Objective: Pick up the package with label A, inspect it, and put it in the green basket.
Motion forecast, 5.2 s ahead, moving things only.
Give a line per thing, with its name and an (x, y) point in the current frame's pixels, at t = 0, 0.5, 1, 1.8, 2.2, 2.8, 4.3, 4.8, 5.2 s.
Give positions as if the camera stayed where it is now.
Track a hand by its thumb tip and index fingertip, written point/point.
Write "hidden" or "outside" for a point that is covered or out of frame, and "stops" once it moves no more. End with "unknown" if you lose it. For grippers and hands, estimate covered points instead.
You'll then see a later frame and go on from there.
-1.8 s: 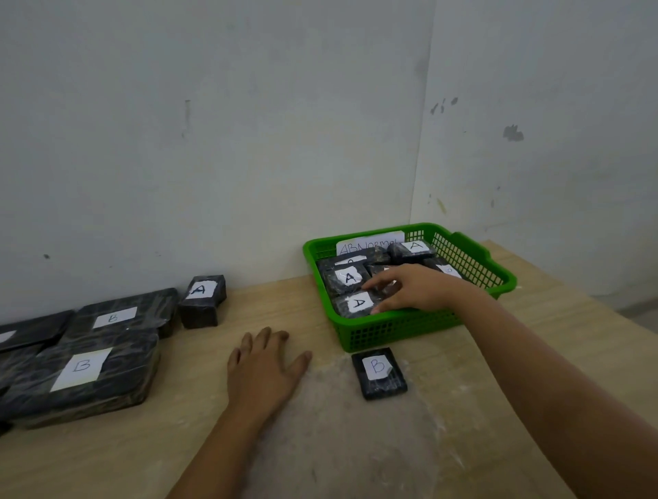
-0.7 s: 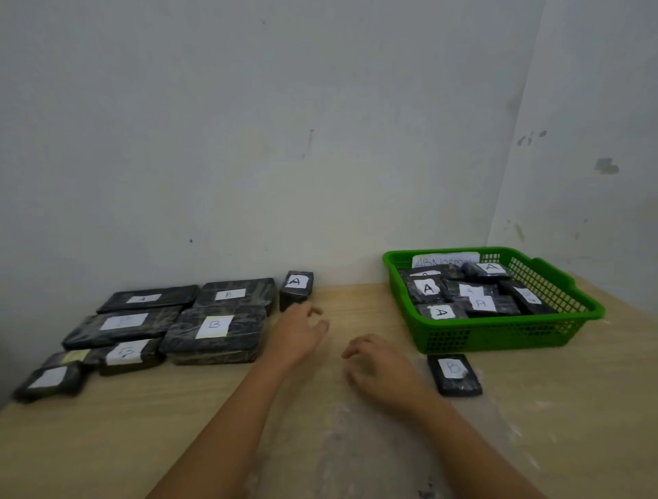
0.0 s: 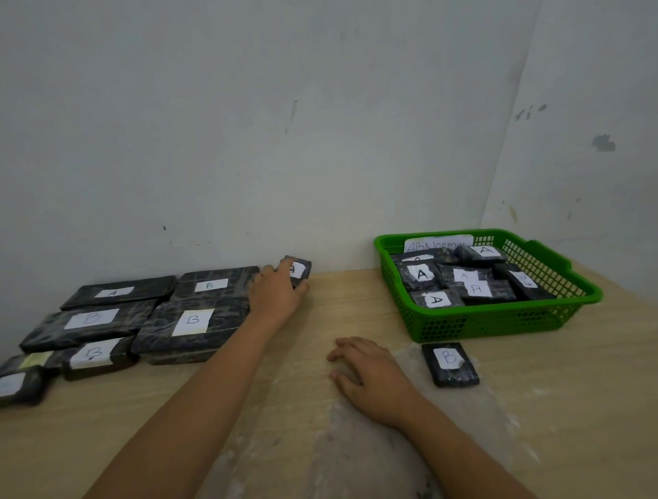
small black wrapped package labeled A: (294, 275) (332, 340) (347, 359) (346, 360) (348, 367) (344, 362) (343, 366) (342, 364) (343, 356)
left hand: (307, 281)/(292, 265) (340, 363)/(321, 316) (344, 386)/(337, 333) (335, 360)/(335, 337) (334, 356)/(336, 340) (334, 353)/(333, 339) (331, 352)/(332, 344) (332, 354)/(332, 342) (342, 364)/(334, 338)
right hand: (333, 371)/(329, 356) (356, 344)/(364, 327) (358, 355)/(359, 341) (359, 351)/(360, 339) (355, 348)/(360, 341) (353, 354)/(358, 342) (356, 348)/(361, 347) (349, 358)/(360, 345) (354, 352)/(363, 345)

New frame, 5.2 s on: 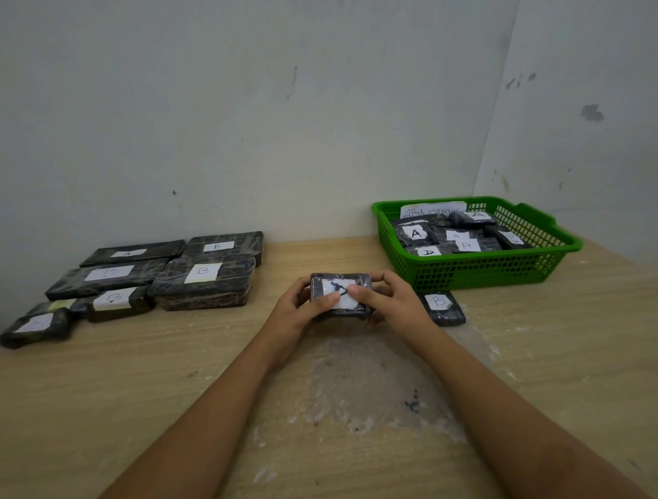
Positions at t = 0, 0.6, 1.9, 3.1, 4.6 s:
small black wrapped package labeled A: (340, 295) (336, 288) (347, 302) (347, 296) (349, 285)
right hand: (350, 289)/(359, 286) (345, 298)/(354, 268) (348, 304)/(358, 287) (348, 299)/(359, 273) (354, 282)/(367, 263)

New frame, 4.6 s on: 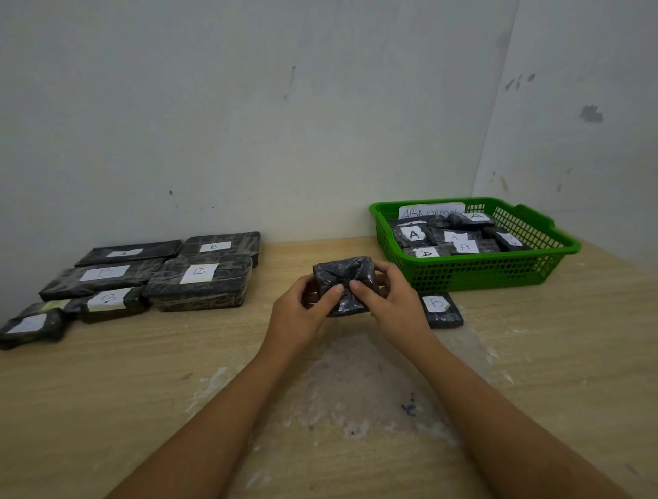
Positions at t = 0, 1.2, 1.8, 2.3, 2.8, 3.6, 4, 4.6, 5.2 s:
left hand: (338, 285)/(330, 275) (341, 286)/(325, 266) (327, 288)/(316, 278) (331, 287)/(318, 276) (350, 305)/(324, 264) (331, 285)/(330, 281) (330, 283)/(331, 282) (332, 287)/(331, 281) (332, 286)/(331, 289)
right hand: (351, 283)/(365, 264) (358, 273)/(364, 264) (348, 282)/(356, 268) (346, 289)/(358, 269) (357, 276)/(363, 266) (355, 276)/(354, 278) stops

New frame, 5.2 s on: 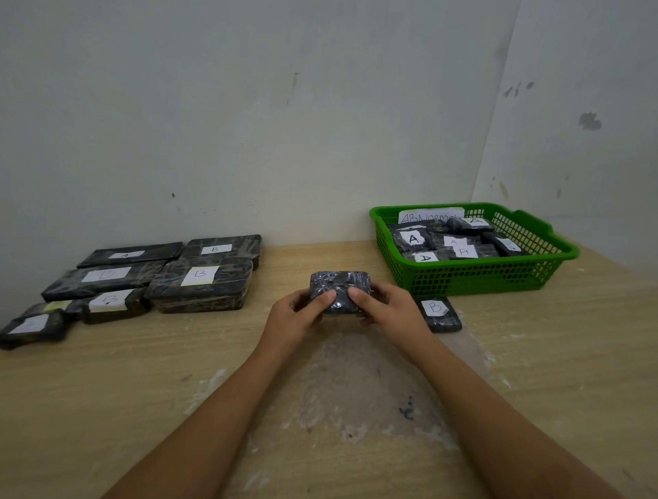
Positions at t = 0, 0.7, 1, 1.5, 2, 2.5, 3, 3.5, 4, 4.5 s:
small black wrapped package labeled A: (340, 292) (346, 297) (345, 297) (335, 294) (338, 298) (344, 298) (339, 299) (336, 305) (337, 304) (342, 304)
left hand: (331, 290)/(331, 292) (329, 289)/(330, 289) (329, 289)/(329, 291) (319, 277)/(316, 287) (324, 280)/(320, 276) (332, 297)/(326, 280) (330, 313)/(331, 280) (330, 294)/(330, 279) (328, 295)/(331, 278) (336, 307)/(332, 280)
right hand: (350, 290)/(350, 283) (347, 284)/(356, 288) (351, 280)/(356, 289) (342, 295)/(354, 266) (338, 309)/(355, 268) (341, 302)/(344, 263) (340, 293)/(345, 277) (340, 290)/(342, 279) (338, 290)/(344, 280) (347, 289)/(344, 280)

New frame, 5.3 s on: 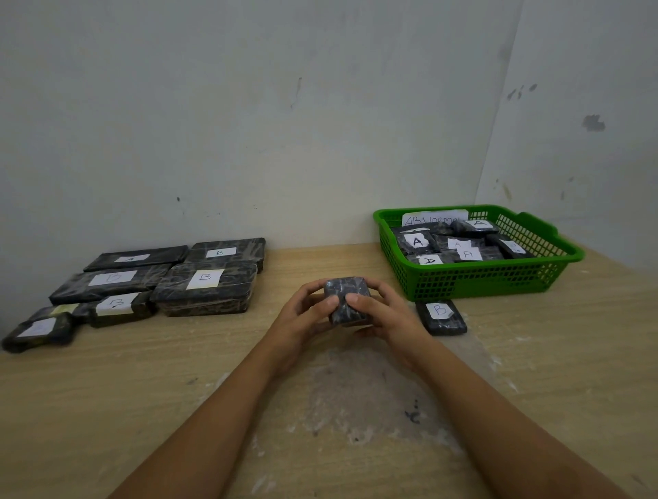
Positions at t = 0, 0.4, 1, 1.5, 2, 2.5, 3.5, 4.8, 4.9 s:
left hand: (338, 302)/(336, 284) (346, 323)/(338, 281) (339, 309)/(339, 294) (346, 318)/(337, 278) (324, 280)/(341, 281) (336, 297)/(336, 282) (343, 306)/(342, 284) (338, 303)/(339, 287) (335, 302)/(335, 285)
right hand: (348, 298)/(349, 282) (363, 283)/(350, 278) (348, 317)/(352, 270) (366, 275)/(352, 291) (351, 293)/(350, 278) (351, 293)/(349, 288) (359, 288)/(352, 291) (336, 313)/(347, 291) (339, 315)/(344, 287)

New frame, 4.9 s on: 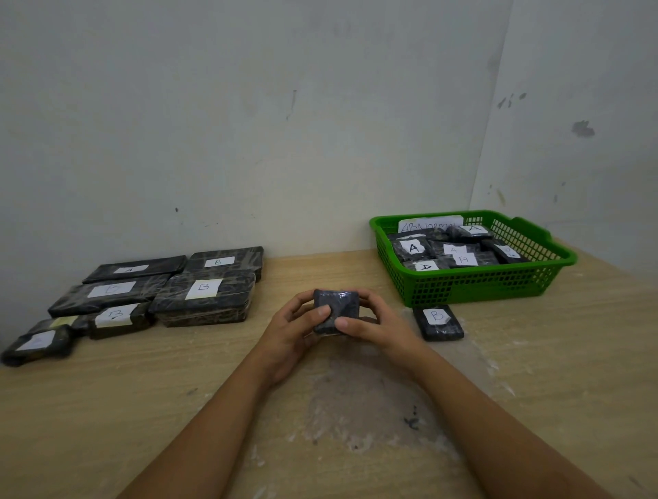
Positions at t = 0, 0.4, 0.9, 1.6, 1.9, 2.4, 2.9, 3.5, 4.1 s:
small black wrapped package labeled A: (336, 312) (343, 307) (341, 307) (339, 307) (348, 290) (411, 249) (474, 234) (469, 259) (463, 263)
left hand: (332, 310)/(333, 293) (325, 302)/(329, 291) (323, 303)/(318, 288) (319, 291)/(321, 287) (335, 283)/(326, 281) (398, 240)/(384, 239) (420, 258)/(410, 243) stops
right hand: (336, 323)/(341, 295) (344, 307)/(341, 292) (347, 313)/(360, 283) (356, 306)/(358, 282) (365, 299)/(374, 272) (422, 264)/(433, 231) (492, 237)/(489, 215) (490, 261)/(474, 242) (472, 257)/(463, 251)

